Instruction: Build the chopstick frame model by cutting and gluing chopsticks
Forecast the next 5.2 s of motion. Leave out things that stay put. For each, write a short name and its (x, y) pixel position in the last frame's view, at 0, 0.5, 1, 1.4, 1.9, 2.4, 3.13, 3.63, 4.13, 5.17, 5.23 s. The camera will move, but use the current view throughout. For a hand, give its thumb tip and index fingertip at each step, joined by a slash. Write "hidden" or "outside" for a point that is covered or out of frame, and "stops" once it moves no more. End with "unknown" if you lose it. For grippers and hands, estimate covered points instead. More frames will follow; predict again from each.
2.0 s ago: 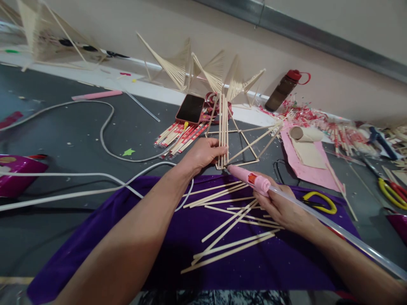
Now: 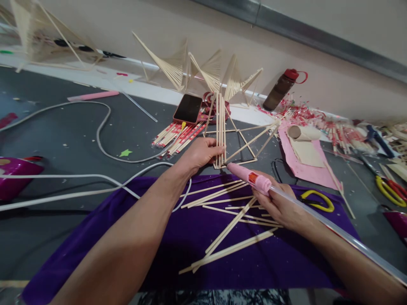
pink hot glue gun: (253, 178) (263, 173) (261, 173) (262, 174) (262, 174) (262, 174) (265, 174) (264, 174) (283, 166) (273, 53) (272, 55)
chopstick frame model: (232, 137) (235, 138) (235, 138) (235, 138) (235, 138) (235, 137) (235, 137) (235, 136) (237, 136) (241, 133) (242, 132)
left hand: (227, 150)/(227, 151) (230, 155)/(227, 149) (230, 155)/(227, 150) (230, 155)/(227, 150) (230, 154)/(227, 151) (230, 154)/(227, 152) (230, 154)/(226, 152) (230, 155)/(225, 151) (232, 151)/(226, 147) (222, 88)/(215, 84) (221, 86)/(214, 83)
right hand: (258, 193)/(251, 177) (263, 188)/(261, 189) (263, 187)/(258, 186) (264, 189)/(259, 188) (265, 190)/(268, 196) (264, 190)/(273, 201) (270, 189)/(262, 187) (271, 188)/(262, 188) (288, 186)/(280, 190) (280, 58)/(267, 79) (278, 60)/(266, 80)

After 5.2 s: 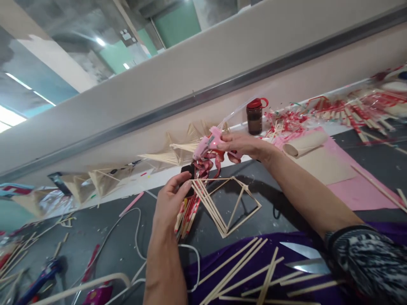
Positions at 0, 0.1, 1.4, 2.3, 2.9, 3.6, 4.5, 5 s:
pink hot glue gun: (210, 144) (211, 143) (211, 156) stops
left hand: (191, 183)/(189, 174) (190, 182)/(188, 173) (201, 186)/(195, 177) (201, 185)/(196, 179) (202, 184)/(196, 177) (202, 184)/(197, 177) stops
right hand: (216, 147)/(219, 158) (217, 147)/(220, 157) (218, 160)/(220, 165) stops

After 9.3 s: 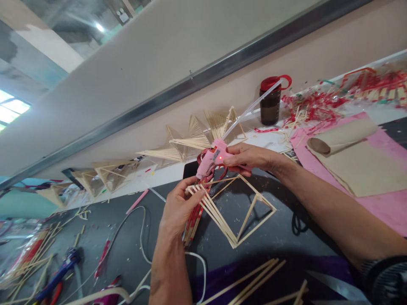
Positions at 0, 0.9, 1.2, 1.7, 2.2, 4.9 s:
pink hot glue gun: (214, 158) (221, 135) (219, 137) (218, 141) (219, 141) hidden
chopstick frame model: (234, 208) (235, 208) (235, 209) (235, 208) (235, 208) (237, 226)
left hand: (205, 191)/(199, 179) (196, 183)/(196, 176) (197, 183)/(195, 175) (204, 183)/(200, 175) (195, 180)/(198, 176) (187, 193)/(194, 184)
right hand: (223, 165)/(226, 169) (230, 141)/(230, 151) (227, 144)/(232, 153) (225, 149)/(229, 158) (226, 148)/(228, 156) (328, 198)/(321, 190)

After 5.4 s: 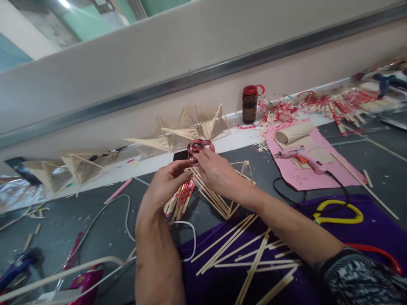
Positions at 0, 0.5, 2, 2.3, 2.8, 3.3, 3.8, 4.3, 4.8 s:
right hand: (199, 165)/(194, 161) (196, 168)/(196, 169) (197, 169)/(192, 169) (201, 164)/(194, 161) (197, 167)/(194, 168) (195, 170)/(192, 168) (196, 170)/(190, 169) (197, 168)/(191, 164) (208, 151)/(200, 148)

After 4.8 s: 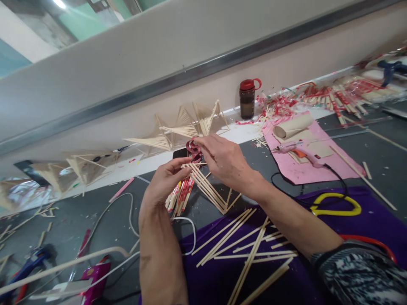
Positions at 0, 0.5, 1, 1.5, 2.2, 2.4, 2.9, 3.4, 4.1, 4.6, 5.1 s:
chopstick frame model: (219, 186) (222, 185) (224, 185) (225, 184) (225, 181) (226, 181) (227, 180) (226, 182) (226, 179) (221, 182) (221, 185)
left hand: (193, 169)/(193, 160) (196, 167)/(195, 161) (196, 165)/(197, 159) (199, 162)/(198, 158) stops
right hand: (202, 149)/(194, 146) (206, 163)/(202, 162) (200, 145)/(205, 149) (204, 163)/(203, 163) (229, 152)/(227, 154) (224, 163)/(222, 163) (216, 158)/(205, 165) (217, 163)/(216, 166) (241, 147)/(246, 152) (253, 198)/(238, 194) (220, 184)/(214, 175)

